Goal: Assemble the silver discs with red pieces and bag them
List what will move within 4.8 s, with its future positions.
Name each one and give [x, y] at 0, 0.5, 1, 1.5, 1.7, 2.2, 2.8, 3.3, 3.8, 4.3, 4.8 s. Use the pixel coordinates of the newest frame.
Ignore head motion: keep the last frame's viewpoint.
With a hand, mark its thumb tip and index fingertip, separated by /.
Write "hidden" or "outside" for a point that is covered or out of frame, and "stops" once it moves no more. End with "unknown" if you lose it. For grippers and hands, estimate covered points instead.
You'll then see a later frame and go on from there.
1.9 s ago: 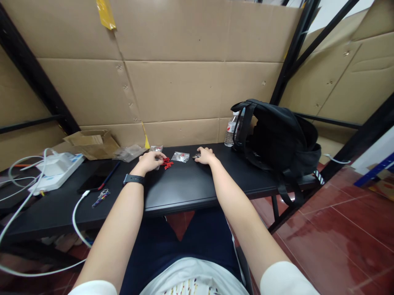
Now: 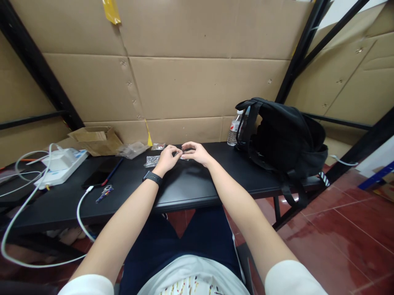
silver disc: [183, 153] [184, 153] [183, 154] [185, 154] [184, 155] [184, 156] [184, 159] [185, 161] [184, 166] stops
left hand: [181, 153]/[181, 153] [180, 154]/[182, 154] [180, 155]/[182, 156] [181, 154]/[182, 155] [182, 154]/[182, 154] [182, 156]/[182, 156] [177, 163]/[177, 164] [173, 165]/[175, 164] [179, 160]/[180, 161] [182, 159]/[182, 160] [179, 156]/[181, 156]
right hand: [182, 158]/[183, 148] [181, 159]/[183, 150] [181, 160]/[183, 151] [182, 151]/[183, 154] [182, 154]/[184, 155] [185, 155]/[185, 158] [187, 156]/[186, 157] [187, 157]/[186, 158] [186, 161]/[186, 163] [187, 163]/[188, 165] [195, 158]/[193, 153]

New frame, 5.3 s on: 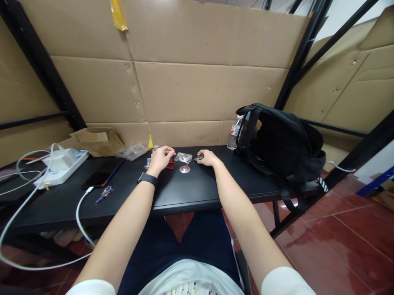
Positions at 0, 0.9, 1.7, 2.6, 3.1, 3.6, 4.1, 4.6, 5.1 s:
silver disc: [198, 158] [197, 159] [196, 159] [185, 154] stops
left hand: [174, 152]/[174, 152] [180, 159]/[179, 159] [181, 158]/[181, 159] [182, 156]/[182, 157] [182, 154]/[182, 155] [183, 154]/[182, 155] [182, 153]/[182, 153] [180, 156]/[182, 156] [180, 157]/[181, 158]
right hand: [198, 163]/[197, 156] [197, 161]/[200, 155] [197, 159]/[199, 155] [186, 158]/[188, 149] [183, 160]/[184, 150] [182, 161]/[183, 151] [182, 159]/[184, 150] [181, 159]/[183, 150] [180, 159]/[182, 153]

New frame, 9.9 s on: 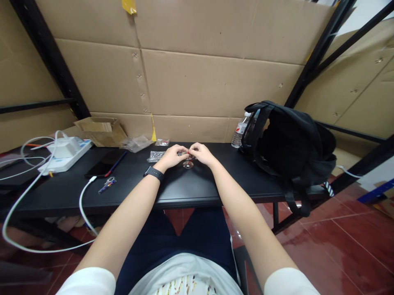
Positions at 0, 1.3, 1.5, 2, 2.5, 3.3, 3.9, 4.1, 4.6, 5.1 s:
left hand: [188, 155]/[189, 154] [184, 148]/[184, 149] [185, 148]/[185, 149] [184, 150]/[185, 152] [184, 157]/[184, 158] [184, 157]/[184, 158] [183, 156]/[183, 157] [183, 157]/[183, 157] [184, 156]/[183, 156] [183, 161]/[185, 161]
right hand: [189, 151]/[190, 154] [187, 152]/[187, 149] [185, 155]/[186, 150] [188, 151]/[190, 151] [192, 152]/[193, 152] [192, 165]/[191, 160] [195, 163]/[188, 160] [193, 169]/[187, 161] [190, 169]/[189, 161] [193, 170]/[190, 162]

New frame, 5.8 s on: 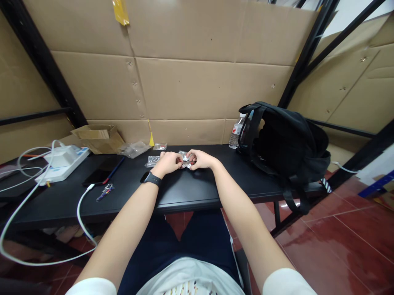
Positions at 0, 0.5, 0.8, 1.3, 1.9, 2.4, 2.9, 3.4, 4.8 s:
silver disc: [187, 162] [185, 156] [184, 156] [186, 154] [179, 169] [193, 182] [192, 182] [188, 182] [186, 184]
silver disc: [188, 159] [185, 153] [185, 153] [186, 151] [180, 168] [193, 181] [192, 181] [188, 181] [186, 183]
clear plastic bag: [153, 161] [153, 161] [153, 161] [156, 162] [173, 174] [179, 176] stops
left hand: [181, 163]/[181, 164] [183, 153]/[183, 153] [184, 154]/[184, 153] [151, 167]/[153, 166] [184, 195]/[189, 186] [186, 196]/[194, 191] [185, 198]/[195, 193] [184, 194]/[191, 191] [185, 196]/[190, 193]
right hand: [192, 169]/[187, 159] [185, 159]/[187, 148] [185, 157]/[185, 147] [185, 157]/[184, 150] [182, 176]/[176, 169] [195, 186]/[192, 182] [190, 188]/[191, 182] stops

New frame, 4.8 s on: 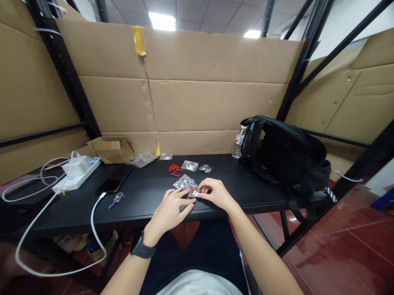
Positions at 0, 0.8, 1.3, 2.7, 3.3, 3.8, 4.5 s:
clear plastic bag: [186, 185] [188, 182] [188, 181] [181, 184] [180, 184] [185, 187] [191, 193]
left hand: [192, 205]/[197, 201] [190, 200]/[196, 195] [191, 202]/[197, 195] [188, 201]/[194, 197] [184, 200]/[191, 199] [182, 195]/[185, 197] [185, 193]/[185, 194]
right hand: [196, 195]/[197, 191] [204, 180]/[201, 180] [199, 190]/[194, 192] [190, 191]/[191, 188] [186, 183]/[187, 177] [199, 192]/[195, 192] [200, 198]/[200, 198]

